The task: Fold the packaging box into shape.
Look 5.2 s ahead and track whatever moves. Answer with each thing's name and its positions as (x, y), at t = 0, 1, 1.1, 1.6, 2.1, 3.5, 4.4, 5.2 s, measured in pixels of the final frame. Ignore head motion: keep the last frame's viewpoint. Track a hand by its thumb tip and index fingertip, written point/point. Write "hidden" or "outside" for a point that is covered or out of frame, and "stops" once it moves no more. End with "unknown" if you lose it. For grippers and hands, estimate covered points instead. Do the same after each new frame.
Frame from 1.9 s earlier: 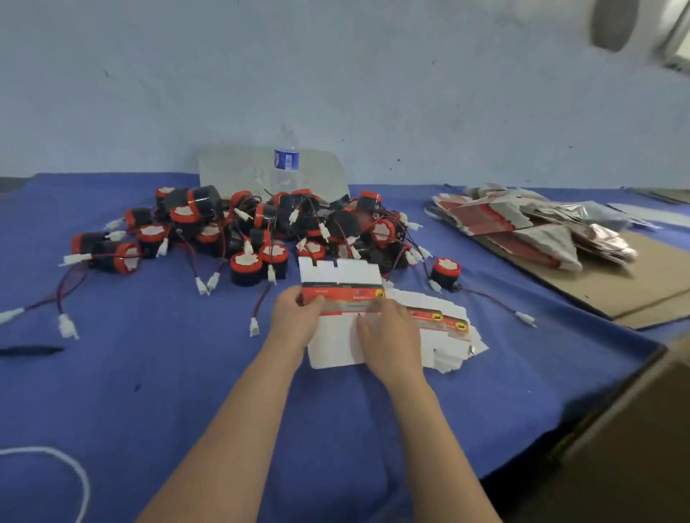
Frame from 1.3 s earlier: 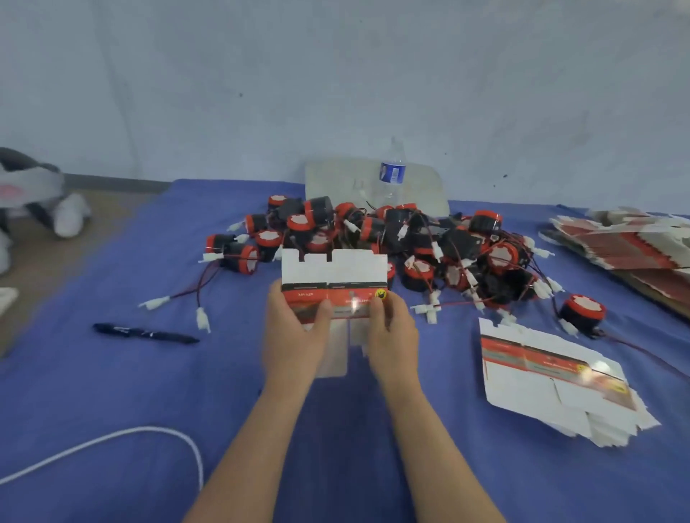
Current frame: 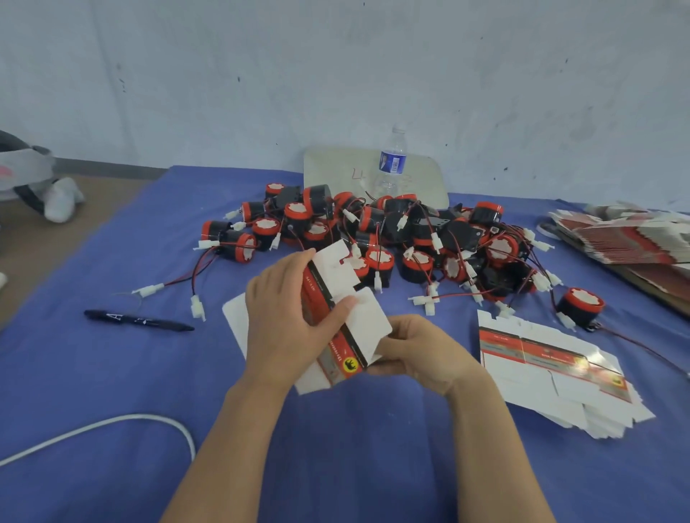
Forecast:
red and white packaging box: (329, 321) (351, 310) (349, 313) (348, 317) (342, 320) (348, 326) (346, 311) (324, 276)
left hand: (353, 294)/(315, 250) (346, 286)/(333, 257) (342, 285)/(328, 266) (337, 282)/(339, 267) (348, 289)/(338, 263) (340, 286)/(341, 282) (334, 312)/(333, 276) (277, 276)/(305, 269)
right hand: (365, 348)/(349, 343) (371, 293)/(379, 260) (361, 290)/(365, 267) (363, 288)/(353, 273) (357, 289)/(342, 285) (362, 288)/(346, 290) (356, 315)/(362, 278) (332, 299)/(380, 245)

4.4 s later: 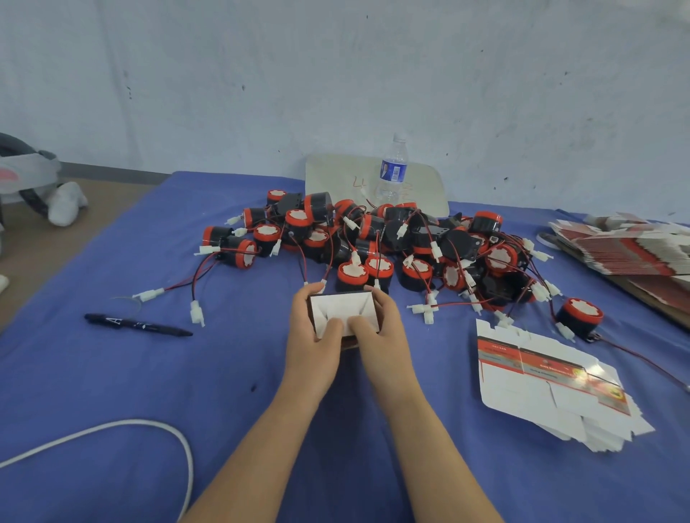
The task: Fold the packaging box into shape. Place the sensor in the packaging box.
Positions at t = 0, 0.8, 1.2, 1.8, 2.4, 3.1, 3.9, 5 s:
red and white packaging box: (344, 318) (323, 284) (336, 296) (341, 307) (324, 333) (332, 336) (342, 351) (280, 294)
left hand: (333, 319)/(331, 284) (277, 283)/(304, 275) (303, 294)/(327, 287) (303, 275)/(297, 258) (264, 303)/(267, 287) (317, 287)/(319, 293) (326, 299)/(328, 298) (251, 300)/(241, 277)
right hand: (354, 322)/(361, 285) (330, 306)/(379, 253) (340, 304)/(351, 289) (350, 339)/(323, 321) (362, 317)/(355, 305) (350, 300)/(348, 290) (357, 300)/(357, 304) (334, 293)/(340, 264)

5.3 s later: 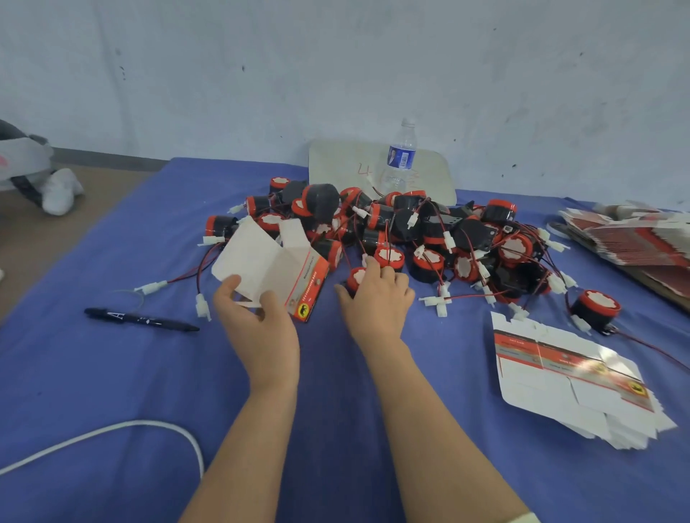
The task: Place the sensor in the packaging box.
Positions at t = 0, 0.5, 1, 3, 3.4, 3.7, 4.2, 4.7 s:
red and white packaging box: (287, 277) (298, 280) (278, 278) (345, 308) (347, 309) (341, 312) (348, 314) (351, 315)
red and black wired sensor: (358, 281) (343, 283) (323, 287) (323, 312) (326, 307) (329, 302) (332, 307) (338, 310)
left hand: (260, 293)/(239, 273) (278, 290)/(252, 263) (267, 298)/(226, 269) (351, 314)/(344, 311) (343, 316)/(344, 303) (347, 325)/(345, 294) (347, 318)/(341, 296) (356, 312)/(345, 298)
right hand: (343, 281)/(370, 257) (372, 274)/(385, 248) (313, 300)/(326, 267) (392, 263)/(402, 242) (387, 264)/(374, 269) (385, 281)/(396, 254) (375, 290)/(369, 269) (372, 290)/(363, 283)

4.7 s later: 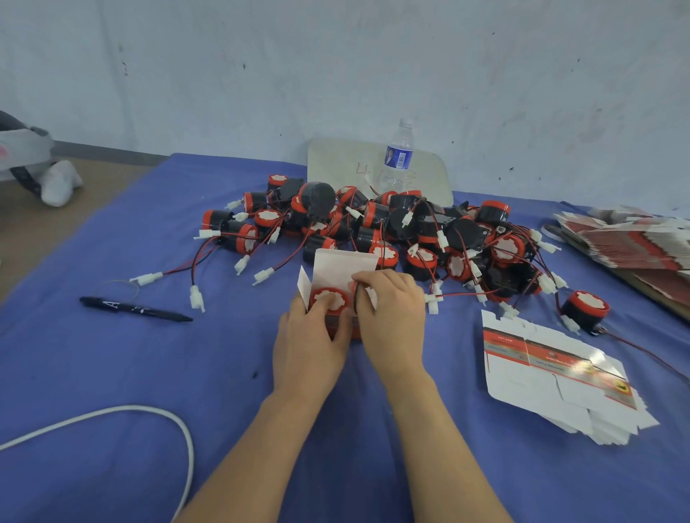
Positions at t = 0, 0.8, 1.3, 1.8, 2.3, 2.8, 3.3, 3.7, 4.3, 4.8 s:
red and white packaging box: (343, 308) (351, 312) (356, 318) (357, 319) (360, 321) (368, 319) (347, 307) (347, 309) (351, 322) (347, 320)
red and black wired sensor: (330, 303) (344, 312) (349, 313) (352, 315) (351, 318) (359, 317) (347, 309) (346, 308) hidden hidden
left hand: (347, 306)/(337, 292) (364, 304)/(336, 304) (351, 304)/(346, 292) (355, 307)/(344, 297) (356, 307)/(344, 298) (362, 316)/(346, 279) (339, 301)/(335, 299) (327, 306)/(330, 288) (336, 290)/(337, 291) (337, 301)/(338, 282)
right hand: (364, 285)/(355, 278) (378, 287)/(369, 281) (374, 288)/(368, 290) (387, 301)/(384, 301) (375, 312)/(390, 298) (384, 308)/(410, 249) (355, 298)/(366, 307) (363, 310)/(356, 300) (345, 310)/(374, 278) (352, 317)/(353, 289)

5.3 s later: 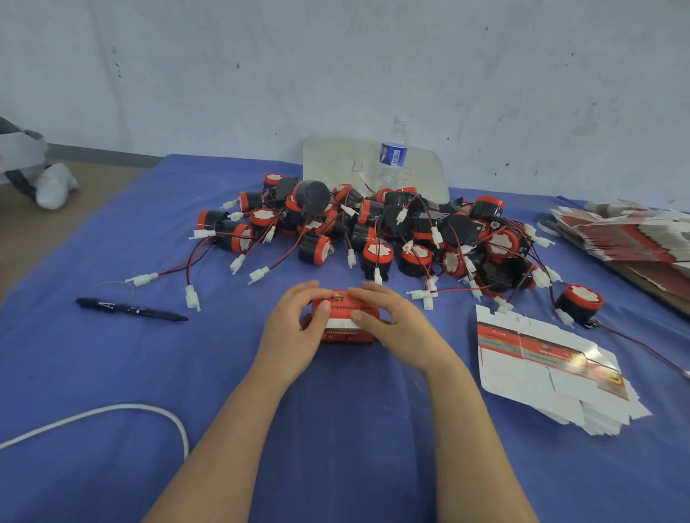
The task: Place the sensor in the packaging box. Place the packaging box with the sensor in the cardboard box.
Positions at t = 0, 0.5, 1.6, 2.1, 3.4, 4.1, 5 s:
red and white packaging box: (345, 317) (345, 318) (350, 317) (342, 317) (339, 317) outside hidden
left hand: (324, 299)/(335, 288) (333, 304)/(336, 289) (327, 308)/(343, 284) (315, 299)/(318, 273) (323, 300)/(302, 285) outside (507, 339)/(491, 342)
right hand: (349, 313)/(345, 287) (348, 312)/(343, 292) (361, 299)/(352, 289) (346, 301)/(338, 292) (356, 303)/(364, 283) unknown

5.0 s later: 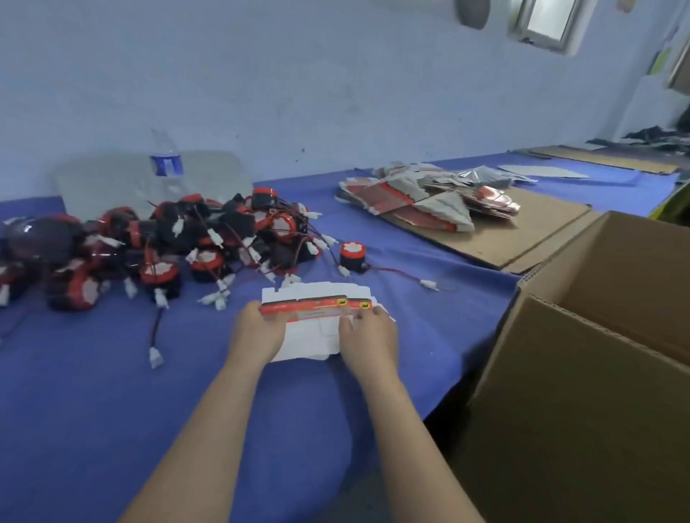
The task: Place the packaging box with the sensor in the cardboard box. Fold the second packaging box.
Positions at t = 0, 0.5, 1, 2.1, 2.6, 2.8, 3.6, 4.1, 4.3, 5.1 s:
red and white packaging box: (309, 318) (230, 253) (19, 340) (47, 333) (12, 333) (12, 344) (37, 371) (51, 362) (44, 352) (60, 352)
left hand: (282, 310)/(275, 317) (201, 256)/(200, 242) (17, 335)/outside (94, 342)/(2, 291) (22, 326)/(4, 290) (20, 326)/(6, 302) (22, 341)/(59, 323) (34, 327)/(47, 323) (48, 326)/(32, 300) (34, 330)/(28, 294)
right hand: (349, 315)/(356, 316) (272, 260)/(288, 229) (110, 291)/(120, 327) (151, 304)/(135, 310) (65, 295)/(84, 257) (58, 310)/(76, 270) (64, 317)/(61, 334) (85, 309)/(86, 303) (92, 297)/(68, 292) (107, 318)/(88, 299)

